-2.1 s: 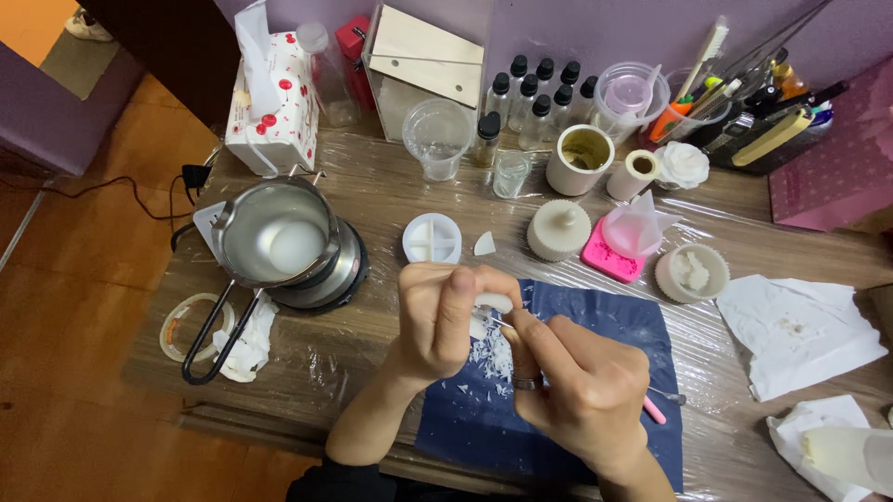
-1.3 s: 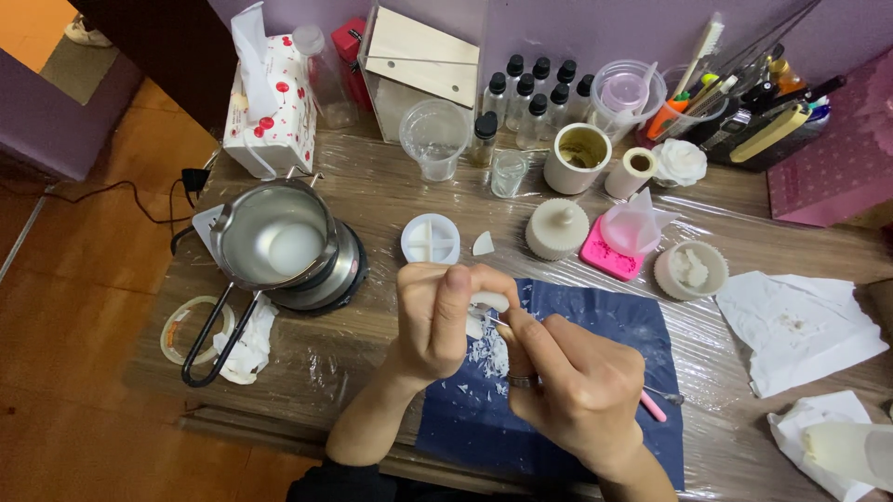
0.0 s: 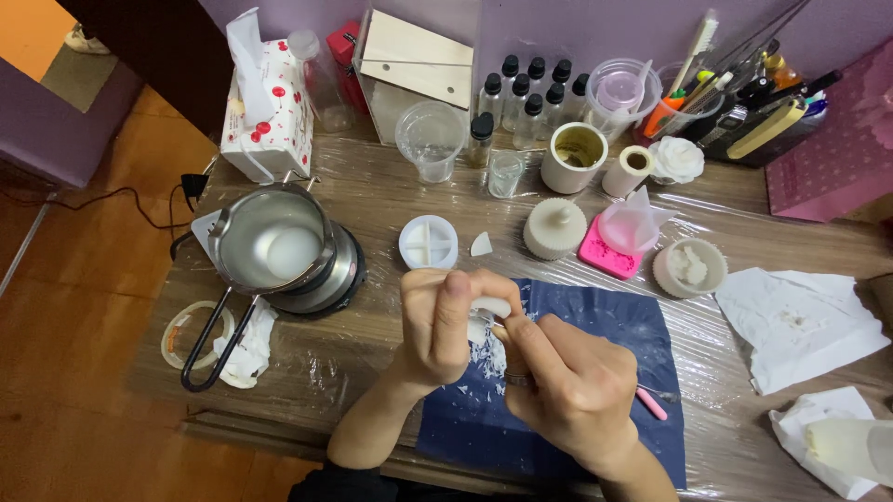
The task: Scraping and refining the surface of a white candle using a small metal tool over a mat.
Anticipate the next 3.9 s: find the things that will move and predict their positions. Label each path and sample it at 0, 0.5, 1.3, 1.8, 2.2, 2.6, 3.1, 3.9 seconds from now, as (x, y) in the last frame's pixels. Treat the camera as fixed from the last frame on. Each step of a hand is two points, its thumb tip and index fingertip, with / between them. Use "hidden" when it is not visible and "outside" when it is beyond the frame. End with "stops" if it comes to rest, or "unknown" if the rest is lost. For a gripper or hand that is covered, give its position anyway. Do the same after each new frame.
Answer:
white wax candle: (486, 311) (472, 299) (483, 326) (494, 319) (495, 311) (469, 338) (416, 309) (457, 339)
small metal carving tool: (497, 325) (486, 310) (578, 323) (595, 325) (533, 328) (490, 332) (436, 337) (471, 347)
left hand: (471, 283)/(514, 321) (446, 259)/(510, 308) (494, 294)/(527, 321) (501, 292)/(550, 306) (478, 317)/(547, 288) (442, 342)/(527, 324) (387, 264)/(460, 312) (415, 304)/(499, 340)
right hand: (509, 323)/(514, 334) (504, 313)/(506, 324) (565, 312)/(578, 328) (560, 316)/(613, 341) (556, 337)/(534, 319) (528, 357)/(512, 334) (455, 375)/(435, 326) (480, 374)/(475, 370)

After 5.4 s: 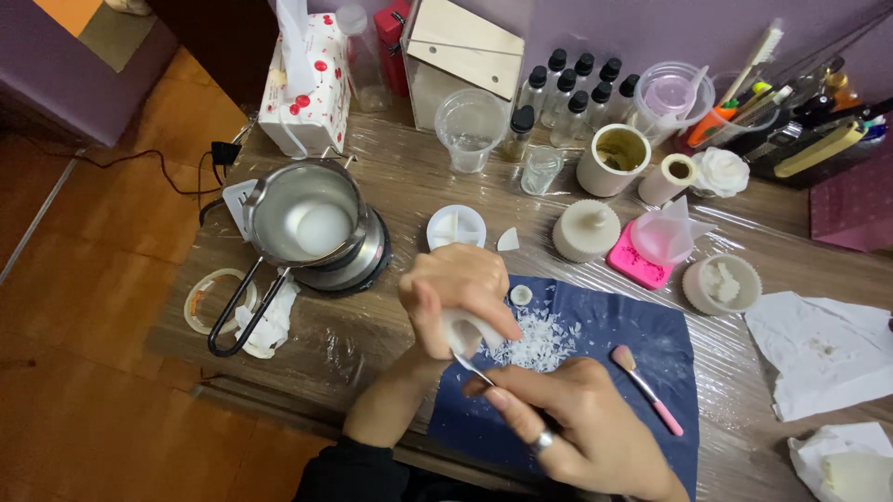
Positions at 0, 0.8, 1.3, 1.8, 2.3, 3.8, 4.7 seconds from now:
white wax candle: (467, 332) (449, 331) (447, 345) (450, 350) (478, 357) (426, 300) (516, 266)
left hand: (423, 285)/(510, 337) (407, 286)/(481, 332) (390, 326)/(482, 333) (396, 328)/(490, 341) (425, 338)/(513, 349) (391, 259)/(467, 302) (509, 208)/(554, 253)
right hand: (494, 399)/(468, 393) (479, 392)/(450, 377) (476, 396)/(447, 386) (477, 394)/(453, 390) (484, 389)/(472, 394) (474, 319)/(475, 298) (526, 323)/(527, 316)

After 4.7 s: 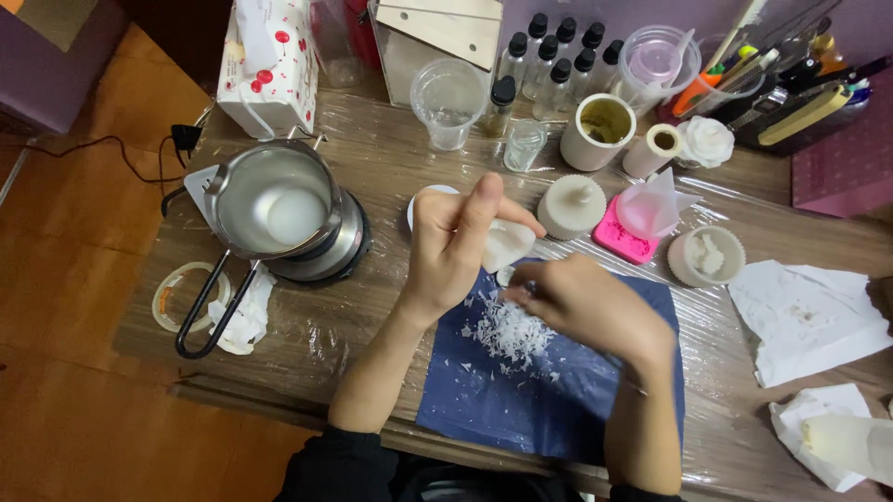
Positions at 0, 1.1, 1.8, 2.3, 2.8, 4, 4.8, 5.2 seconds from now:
white wax candle: (504, 245) (516, 274) (520, 289) (505, 269) (503, 272) (502, 296) (500, 286) (510, 286)
small metal carving tool: hidden (539, 293) (527, 318) (536, 294) (533, 292) (531, 313) (524, 302) (526, 299)
left hand: (494, 183)/(543, 230) (504, 223)/(524, 272) (515, 215)/(536, 293) (474, 231)/(534, 246) (474, 230)/(528, 262) (475, 247)/(520, 292) (478, 244)/(513, 284) (496, 238)/(519, 280)
right hand: (514, 303)/(515, 295) (555, 330)/(535, 297) (538, 343)/(523, 333) (547, 326)/(523, 306) (543, 323)/(524, 303) (538, 337)/(516, 332) (528, 323)/(510, 327) (532, 319)/(514, 323)

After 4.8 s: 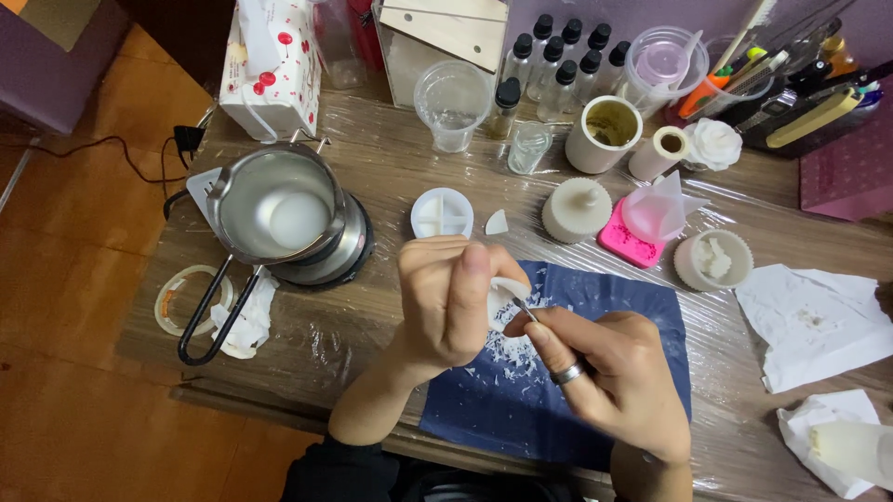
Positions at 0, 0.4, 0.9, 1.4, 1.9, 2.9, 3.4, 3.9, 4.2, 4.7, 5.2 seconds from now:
white wax candle: (505, 300) (515, 300) (516, 303) (494, 285) (506, 298) (499, 284) (500, 286) (499, 287) (501, 288) (506, 292) (507, 294)
left hand: (483, 259)/(517, 296) (501, 252)/(524, 292) (505, 256)/(525, 299) (470, 236)/(523, 288) (476, 265)/(522, 283) (487, 229)/(529, 286) (484, 232)/(527, 289) (475, 233)/(529, 295) (474, 238)/(530, 298) (476, 250)/(527, 297) (483, 245)/(525, 302)
right hand: (533, 336)/(514, 338) (537, 332)/(519, 334) (526, 332)/(529, 351) (539, 357)/(515, 346) (540, 346)/(513, 338) (549, 341)/(520, 304) (545, 345)/(518, 305) (539, 343)/(515, 306) stops

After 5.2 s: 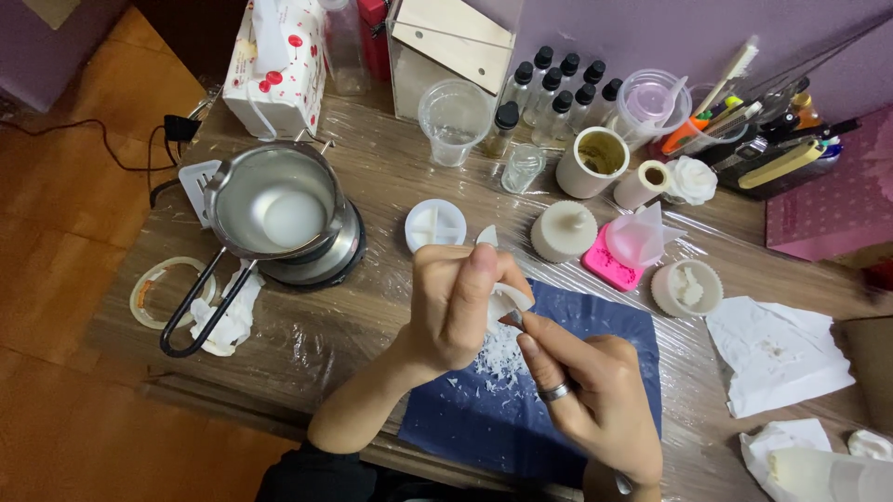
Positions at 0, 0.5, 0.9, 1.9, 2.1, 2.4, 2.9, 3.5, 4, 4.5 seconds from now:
white wax candle: (505, 303) (526, 316) (504, 302) (519, 317) (530, 321) (517, 305) stops
small metal carving tool: (518, 321) (526, 327) (529, 324) (527, 330) (527, 330) (523, 344) (527, 328) (528, 326) (526, 323) (523, 318)
left hand: (488, 254)/(519, 313) (513, 269)/(540, 324) (480, 262)/(525, 298) (510, 270)/(526, 328) (525, 276)/(540, 327) (508, 256)/(537, 311) (502, 261)/(529, 309) (513, 262)/(530, 323) (520, 260)/(534, 322) (522, 264)/(534, 318)
right hand: (526, 348)/(507, 320) (526, 351)/(524, 365) (538, 355)/(511, 318) (530, 352)/(509, 349) (528, 353)/(528, 372) (533, 365)/(508, 356) (531, 353)/(515, 341) (530, 349)/(524, 363) (528, 344)/(540, 376) (521, 344)/(547, 380)

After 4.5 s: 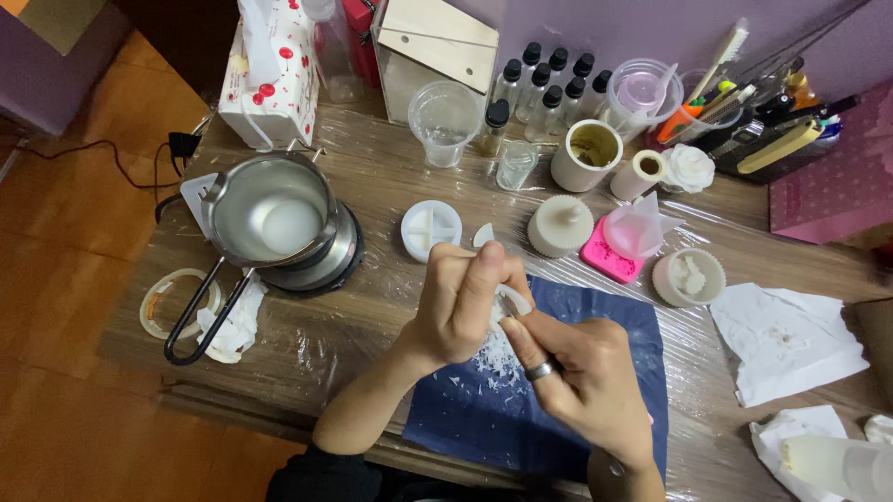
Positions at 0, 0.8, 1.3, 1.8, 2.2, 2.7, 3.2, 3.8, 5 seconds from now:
white wax candle: (508, 303) (488, 286) (507, 307) (505, 310) (503, 308) (502, 312) (474, 284) (457, 285) (518, 271)
small metal carving tool: (512, 312) (524, 325) (525, 327) (520, 324) (516, 321) (512, 321) (511, 340) (523, 325) (564, 326)
left hand: (502, 259)/(522, 312) (471, 232)/(511, 291) (488, 264)/(524, 304) (497, 257)/(519, 322) (498, 255)/(517, 319) (504, 258)/(515, 323) (467, 223)/(510, 296) (476, 218)/(522, 276) (515, 248)/(560, 262)
right hand: (511, 338)/(539, 373) (526, 350)/(510, 315) (526, 350)/(506, 343) (522, 344)/(511, 350) (516, 343)/(526, 364) (513, 344)/(527, 368) (516, 362)/(503, 365) (525, 344)/(498, 327) (567, 341)/(563, 332)

